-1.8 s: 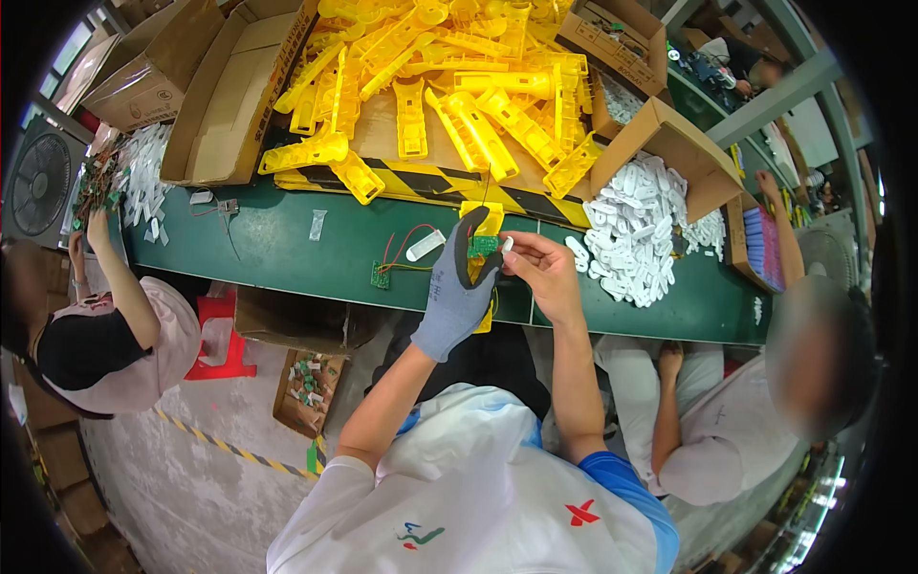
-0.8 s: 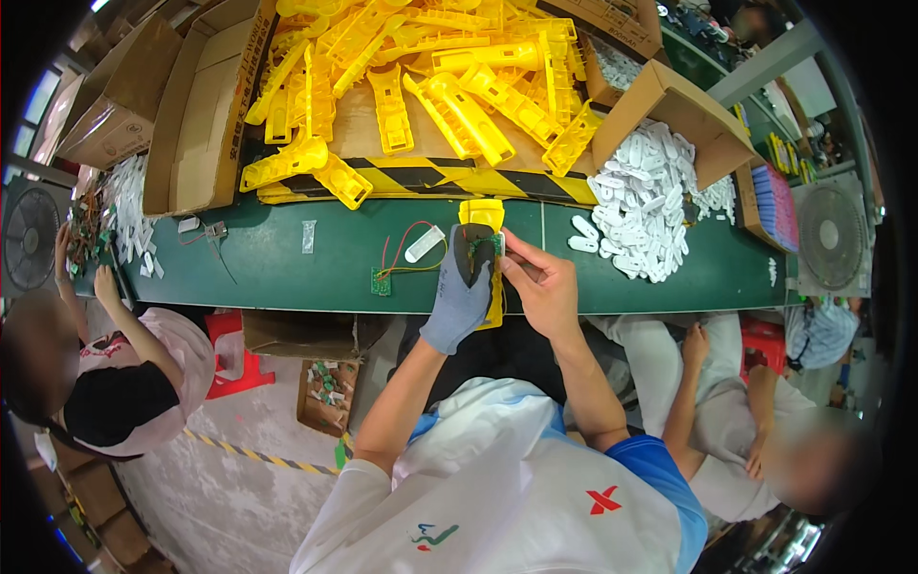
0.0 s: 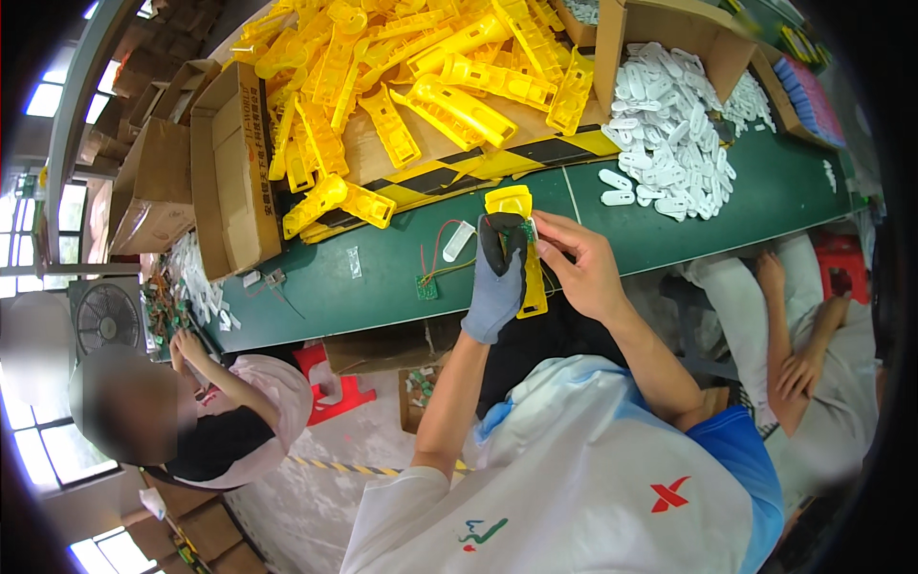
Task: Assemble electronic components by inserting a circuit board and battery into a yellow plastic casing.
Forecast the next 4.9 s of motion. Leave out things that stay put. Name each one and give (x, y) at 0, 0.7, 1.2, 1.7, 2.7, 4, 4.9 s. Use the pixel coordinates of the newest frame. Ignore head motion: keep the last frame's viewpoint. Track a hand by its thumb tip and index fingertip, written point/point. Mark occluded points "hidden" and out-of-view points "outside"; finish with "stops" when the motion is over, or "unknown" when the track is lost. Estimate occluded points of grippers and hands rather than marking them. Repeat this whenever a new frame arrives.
yellow plastic casing: (522, 251) (487, 229) (484, 246) (494, 256) (500, 235) (496, 284) (492, 253)
green circuit board with wires: (522, 231) (479, 202) (473, 215) (490, 226) (524, 241) (501, 261) (503, 246)
white oval plastic piece: (532, 228) hidden hidden (513, 217) (538, 231) (530, 255) (535, 239)
left hand: (521, 247)/(510, 217) (483, 202)/(443, 166) (474, 214)/(434, 180) (495, 221)/(467, 181) (534, 249)/(487, 204) (496, 269)/(461, 235) (498, 257)/(442, 226)
right hand: (540, 247)/(532, 216) (528, 260)/(522, 233) (528, 321)/(541, 252) (525, 234)/(508, 209) (548, 239)/(540, 223) (523, 265)/(518, 236) (530, 251)/(537, 246)

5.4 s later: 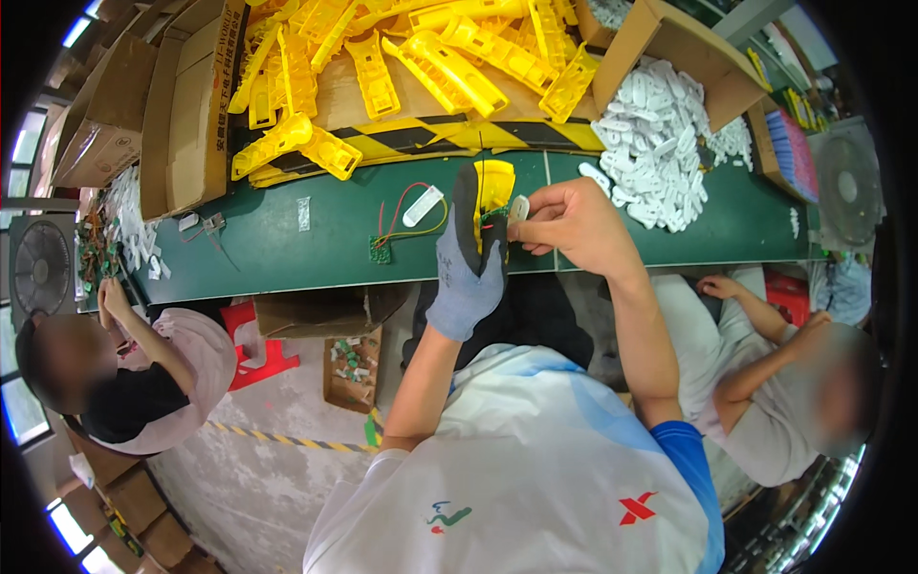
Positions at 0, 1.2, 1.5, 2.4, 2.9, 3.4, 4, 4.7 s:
yellow plastic casing: (493, 212) (490, 213) (499, 220) (752, 211) (763, 331) stops
green circuit board with wires: (379, 250) (379, 250) (379, 250) (393, 230) (402, 218) (470, 253) (501, 216) (497, 219)
left hand: (496, 233)/(466, 175) (489, 210)/(484, 195) (489, 214)/(488, 194) (423, 236)/(404, 196) (424, 227)/(421, 206) (375, 219)/(359, 202) (427, 276)/(430, 243) (476, 235)/(467, 215)
right hand: (513, 228)/(516, 224) (509, 222)/(500, 191) (510, 226)/(505, 193) (737, 221)/(756, 211) (662, 195)/(665, 181) (467, 278)/(449, 218) (508, 239)/(484, 195) (515, 228)/(515, 209)

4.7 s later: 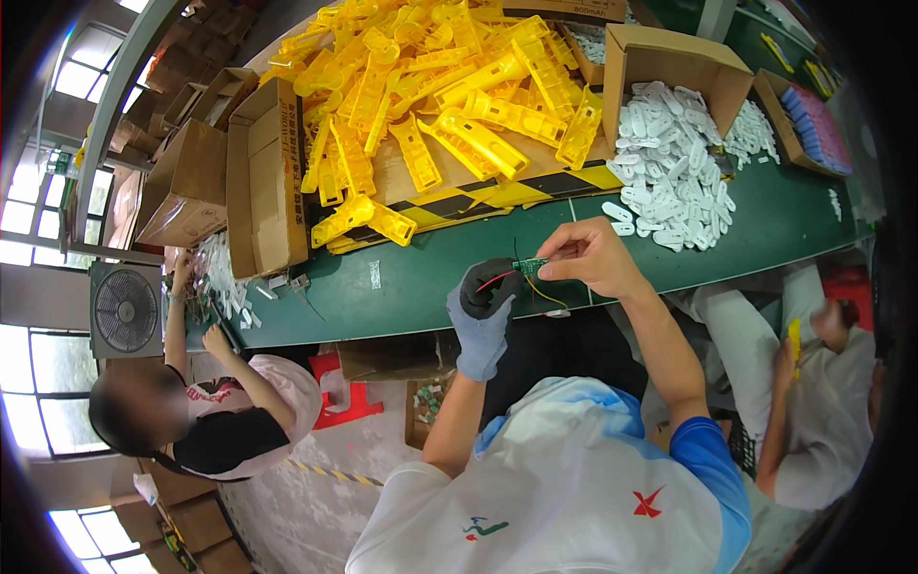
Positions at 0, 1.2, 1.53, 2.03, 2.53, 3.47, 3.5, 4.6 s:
green circuit board with wires: (529, 268) (565, 266) (551, 267) (484, 240) (483, 268) (503, 270) (504, 271) (518, 284)
yellow plastic casing: (459, 149) (458, 145) (429, 176) (444, 236) (467, 279) (511, 288) (513, 289) (522, 297)
left hand: (515, 284)/(505, 267) (475, 154)/(426, 126) (458, 190)/(428, 174) (439, 250)/(450, 234) (443, 282)/(445, 247) (499, 282)/(503, 269) (499, 282)/(501, 268) (505, 297)/(505, 286)
right hand: (544, 275)/(542, 258) (574, 274)/(577, 265) (563, 269)/(561, 261) (495, 238)/(492, 233) (499, 267)/(494, 259) (519, 265)/(526, 266) (519, 266)/(525, 267) (533, 287)/(536, 291)

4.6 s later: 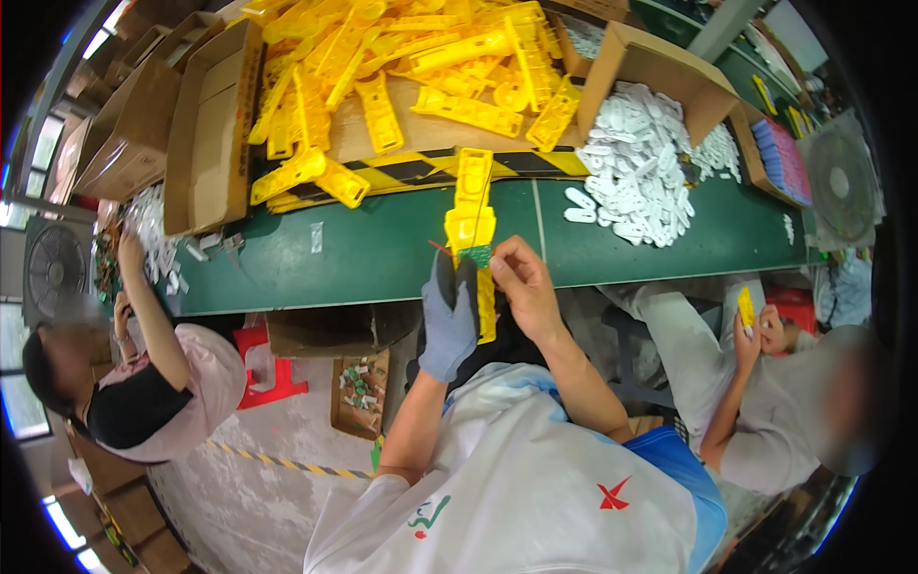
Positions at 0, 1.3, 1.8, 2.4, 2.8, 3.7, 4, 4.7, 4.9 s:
green circuit board with wires: (476, 257) hidden (492, 219) (508, 222) (518, 220) (482, 231) (493, 235) (516, 259) (549, 286)
yellow plastic casing: (478, 273) (485, 229) (467, 229) (477, 241) (484, 242) (478, 250) (482, 256) (532, 254) (567, 286)
white oval plastic piece: (579, 198) (550, 232) (503, 249) (521, 237) (507, 227) (490, 227) (494, 234) hidden hidden
left hand: (460, 270)/(460, 259) (479, 245)/(479, 214) (458, 217)/(461, 195) (493, 254)/(468, 214) (491, 244)/(459, 196) (478, 241)/(460, 215) (479, 251)/(469, 229) (533, 281)/(532, 245) (575, 311)/(559, 247)
right hand: (491, 262)/(493, 267) (546, 238)/(539, 230) (511, 258)/(500, 241) (514, 249)/(507, 236) (507, 228)/(493, 206) (491, 251)/(484, 214) (497, 254)/(490, 222) (544, 288)/(555, 240) (560, 321)/(582, 255)

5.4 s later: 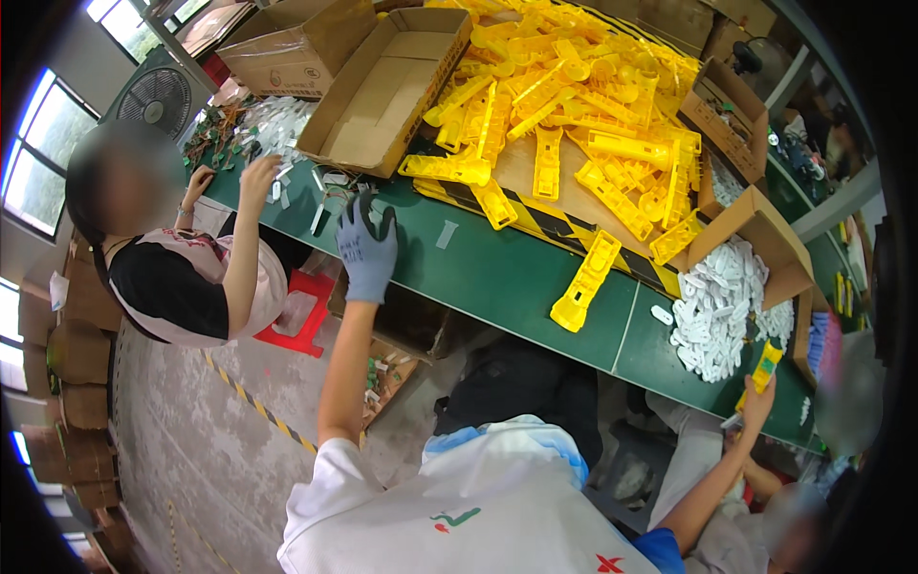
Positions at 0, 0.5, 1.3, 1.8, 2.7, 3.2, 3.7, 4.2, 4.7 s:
yellow plastic casing: (763, 373) (759, 355) (768, 366) stops
green circuit board with wires: (359, 194) (438, 234) (529, 211) (505, 186) (531, 186) (547, 186) (589, 245) (584, 287) (602, 294)
silver module with wires and white tab: hidden hidden (545, 248) (513, 245) stops
green circuit board with wires: hidden (457, 266) (480, 290) (495, 306) stops
left hand: (394, 215)/(372, 193) (457, 280)/(449, 239) (524, 228)/(534, 183) (509, 194)/(504, 177) (567, 257)/(563, 226) (535, 186)/(537, 178) (571, 248)/(576, 223) (567, 268)/(571, 265) (590, 300)/(598, 274)
right hand: (753, 379)/(775, 364) (764, 368)/(778, 369) (598, 301)/(607, 283) (614, 378)/(627, 359) (318, 97)/(319, 76) (544, 218)/(553, 176) (602, 267)/(596, 219) (615, 329)/(655, 295) (610, 313)/(610, 295)

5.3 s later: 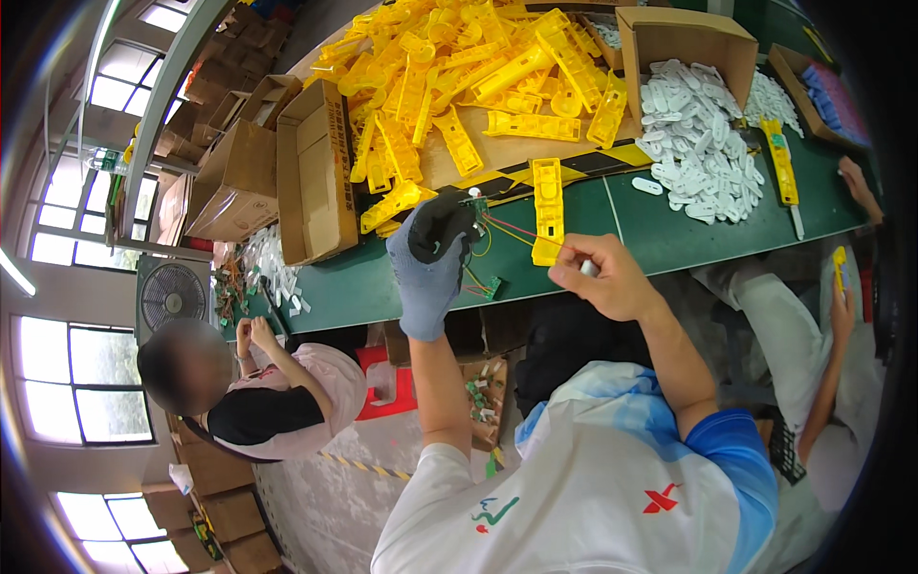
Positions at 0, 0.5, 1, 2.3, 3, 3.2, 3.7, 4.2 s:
yellow plastic casing: (546, 211) (546, 211) (546, 211) (561, 289) (562, 294) (571, 291) (579, 290) (579, 291)
green circuit board with wires: (476, 205) (532, 261) (567, 296) (576, 296) (584, 286) (577, 273) (583, 273) (583, 277)
left hand: (463, 221)/(456, 198) (519, 265)/(519, 242) (553, 313)/(565, 291) (530, 265)/(550, 248) (545, 284)/(564, 268) (551, 281)/(574, 268) (562, 282)/(577, 269) (571, 284)/(585, 276)
right hand: (552, 282)/(562, 280) (548, 269)/(542, 256) (578, 305)/(579, 297) (584, 295)/(578, 287) (595, 287)/(592, 278) (589, 275)/(586, 264) (594, 272)/(593, 265) (591, 276)/(599, 276)

